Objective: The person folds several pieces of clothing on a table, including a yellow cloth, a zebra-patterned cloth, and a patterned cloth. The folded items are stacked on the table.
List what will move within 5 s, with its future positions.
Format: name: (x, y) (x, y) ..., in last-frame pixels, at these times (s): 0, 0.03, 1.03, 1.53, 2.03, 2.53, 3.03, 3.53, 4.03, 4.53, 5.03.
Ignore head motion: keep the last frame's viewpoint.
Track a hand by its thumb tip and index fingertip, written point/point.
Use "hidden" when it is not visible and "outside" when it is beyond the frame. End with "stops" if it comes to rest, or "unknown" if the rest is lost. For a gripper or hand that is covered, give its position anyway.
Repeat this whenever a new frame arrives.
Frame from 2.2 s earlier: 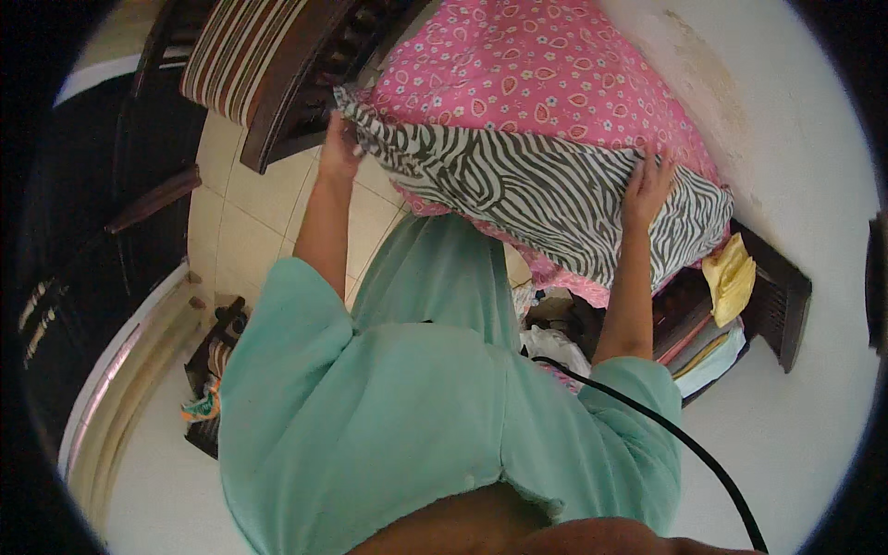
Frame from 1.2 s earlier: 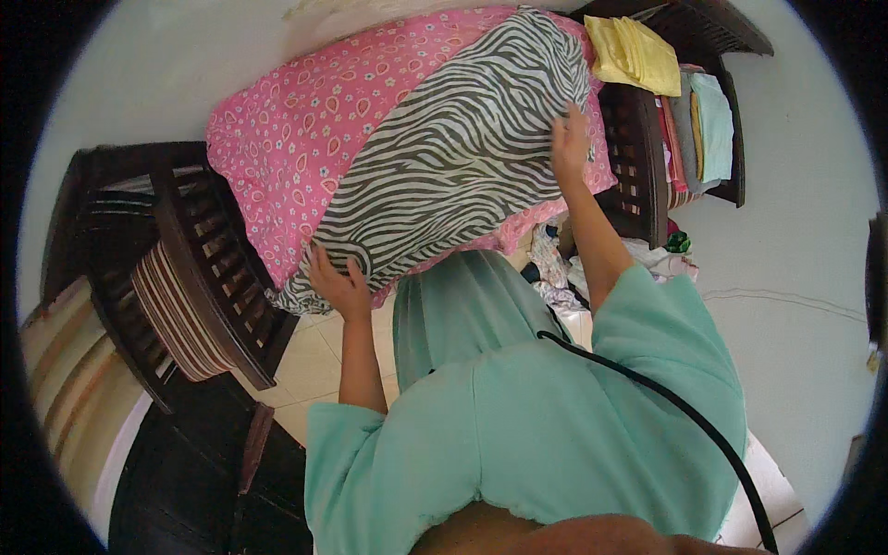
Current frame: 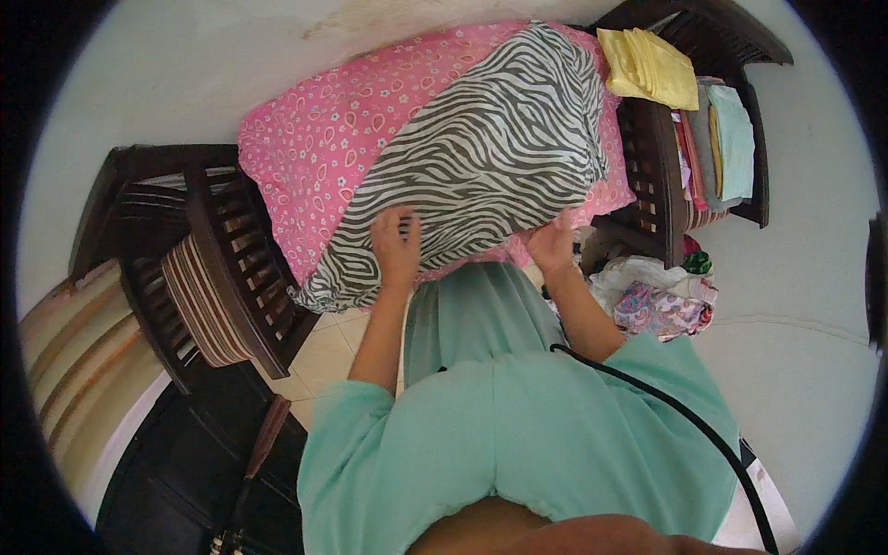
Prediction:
zebra-patterned cloth: (479, 160) (478, 160) (492, 233) (482, 316) (471, 125) (442, 91) (442, 173) (451, 186) (436, 117) (453, 160) (448, 176)
left hand: (416, 219)/(406, 210) (412, 207)/(398, 196) (396, 276)/(414, 236) (355, 320)/(387, 277) (250, 10)/outside (302, 169)/(317, 144) (404, 259)/(406, 244) (425, 297)/(420, 278) (306, 166)/(318, 150) (413, 271)/(406, 249) (423, 297)/(413, 287)
right hand: (565, 204)/(538, 195) (553, 206)/(527, 198) (569, 281)/(560, 233) (592, 288)/(566, 243) (660, 27)/(627, 7) (608, 100)/(578, 74) (539, 222)/(530, 209) (528, 265)/(530, 242) (567, 86)/(554, 68) (555, 215)/(549, 202) (548, 245)/(548, 233)

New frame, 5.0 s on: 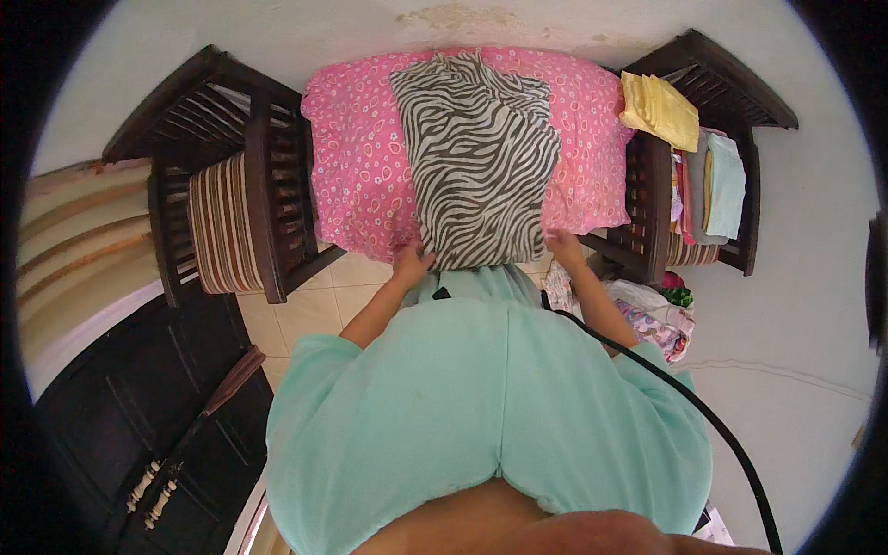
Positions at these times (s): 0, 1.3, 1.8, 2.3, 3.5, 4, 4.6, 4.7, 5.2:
zebra-patterned cloth: (477, 160) (477, 142) (481, 135) (483, 141) (481, 149) (495, 144) (664, 114) (654, 84) (473, 143)
left hand: (431, 254)/(424, 245) (420, 94)/(420, 97) (387, 70)/(382, 74) (479, 150)/(466, 122) (471, 220)/(475, 223) (478, 210)/(493, 218) (428, 207)/(444, 208) (419, 208)/(435, 209) (383, 230)/(398, 229)
right hand: (546, 236)/(548, 228) (540, 131)/(542, 124) (560, 87)/(562, 83) (501, 134)/(502, 110) (523, 239)/(492, 247) (566, 184)/(558, 175) (724, 93)/(712, 79) (682, 60)/(668, 46) (394, 170)/(390, 152)

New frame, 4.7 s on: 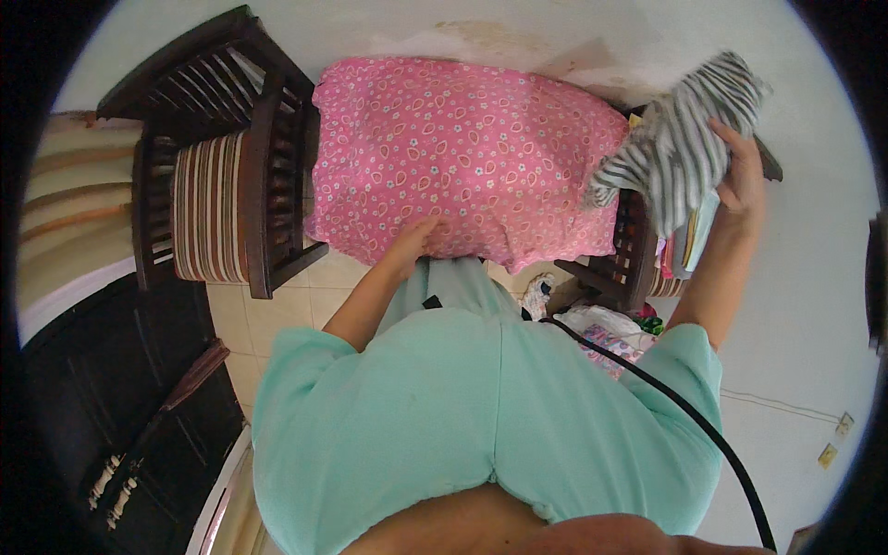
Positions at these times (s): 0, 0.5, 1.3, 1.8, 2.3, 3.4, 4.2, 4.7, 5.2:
zebra-patterned cloth: (683, 142) (495, 162) (479, 165) (478, 164) (475, 165) (468, 171) (511, 151) (513, 157) (517, 164)
left hand: (433, 219)/(446, 221) (391, 236)/(404, 237) (430, 229)/(422, 195) (430, 221)/(428, 182) (421, 229)/(426, 192) (388, 206)/(378, 203) (476, 188)/(465, 168) (504, 205)/(491, 171) (486, 202)/(462, 174)
right hand: (711, 126)/(700, 111) (413, 176)/(409, 157) (502, 174)/(501, 174) (538, 144)/(543, 148) (521, 154)/(520, 156) (467, 169)/(478, 142) (471, 166)/(464, 150) (533, 147)/(538, 148) (555, 169)/(553, 174)

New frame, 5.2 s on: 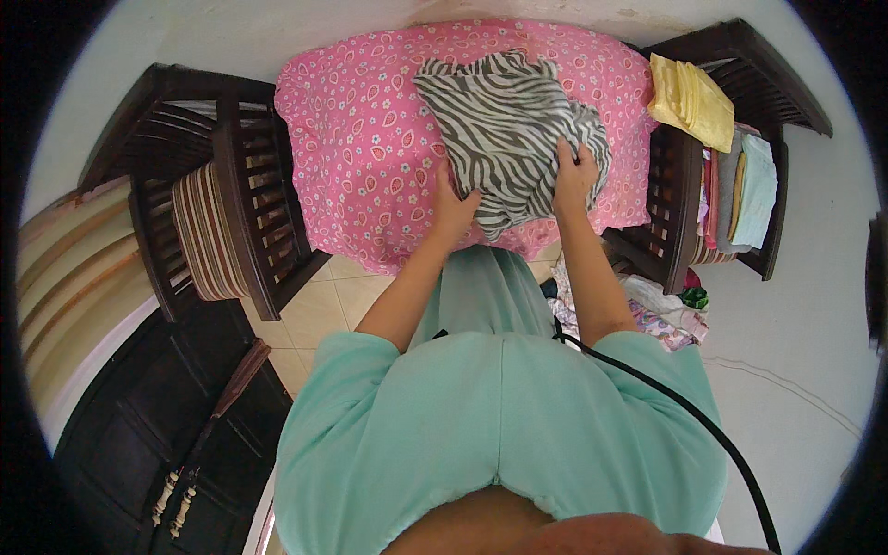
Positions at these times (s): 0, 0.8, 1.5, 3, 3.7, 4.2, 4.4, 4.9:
zebra-patterned cloth: (511, 139) (509, 139) (507, 135) (515, 132) (510, 147) (587, 186) (676, 249) (763, 235)
left hand: (478, 190)/(448, 159) (487, 188)/(455, 167) (488, 134)/(472, 105) (490, 166)/(479, 157) (493, 191)/(474, 173) (431, 212)/(433, 209) (415, 233)/(417, 233) (432, 272)/(426, 269)
right hand: (559, 140)/(559, 145) (560, 104)/(574, 94) (508, 129)/(510, 101) (564, 179)/(565, 165) (558, 194)/(530, 183) (621, 229)/(616, 213) (694, 292)/(691, 278) (793, 267)/(791, 258)

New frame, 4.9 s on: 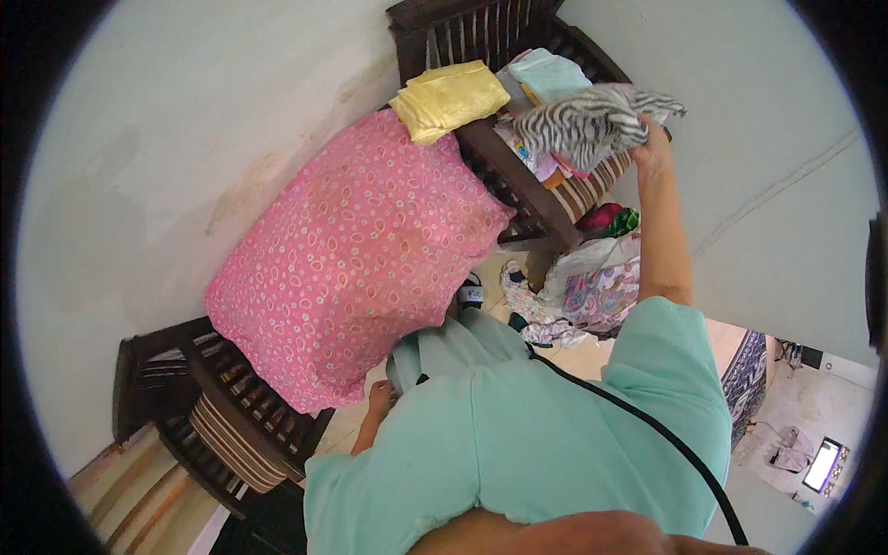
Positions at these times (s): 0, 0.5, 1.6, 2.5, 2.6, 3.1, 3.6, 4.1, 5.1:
zebra-patterned cloth: (590, 122) (580, 92) (582, 108) stops
pink paisley patterned cloth: (605, 294) (605, 294) (605, 294) (611, 291) (608, 289) (611, 286) (635, 288) (622, 348) (568, 383)
left hand: (390, 380)/(388, 381) (411, 359)/(408, 359) (390, 354)/(390, 356) (379, 389)/(375, 388) (386, 391)/(382, 390) (412, 386)/(406, 386) (443, 368)/(437, 365) (486, 354)/(492, 331) (455, 363)/(463, 346)
right hand: (636, 111)/(629, 106) (599, 120)/(598, 118) (536, 256)/(535, 242) (635, 284)/(643, 284) (638, 275)/(647, 274) (642, 258)/(640, 258) (667, 259)/(663, 253) (518, 372)/(507, 369) (700, 223)/(700, 211)

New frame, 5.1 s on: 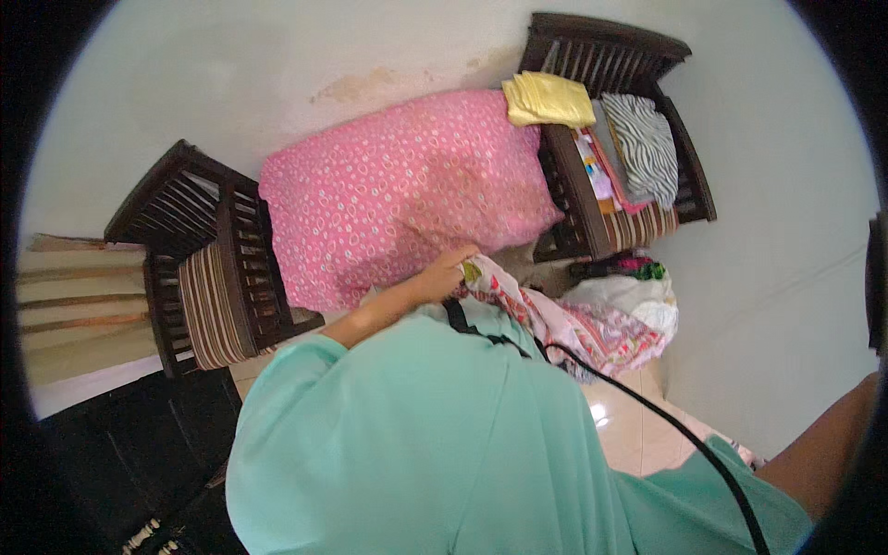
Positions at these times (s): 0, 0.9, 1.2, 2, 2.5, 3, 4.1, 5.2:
pink paisley patterned cloth: (562, 322) (537, 231) (515, 193) (531, 244) (529, 211) (472, 125) (393, 156) (381, 223)
left hand: (469, 264)/(482, 257) (441, 84)/(456, 89) (431, 38)/(447, 40) unknown
right hand: (711, 242)/(714, 236) (673, 102)/(647, 116) (505, 168)/(522, 160) (515, 144)/(503, 153) (494, 64)/(477, 70) (664, 55)/(659, 41) (675, 34)/(681, 45) (514, 178)/(500, 167)

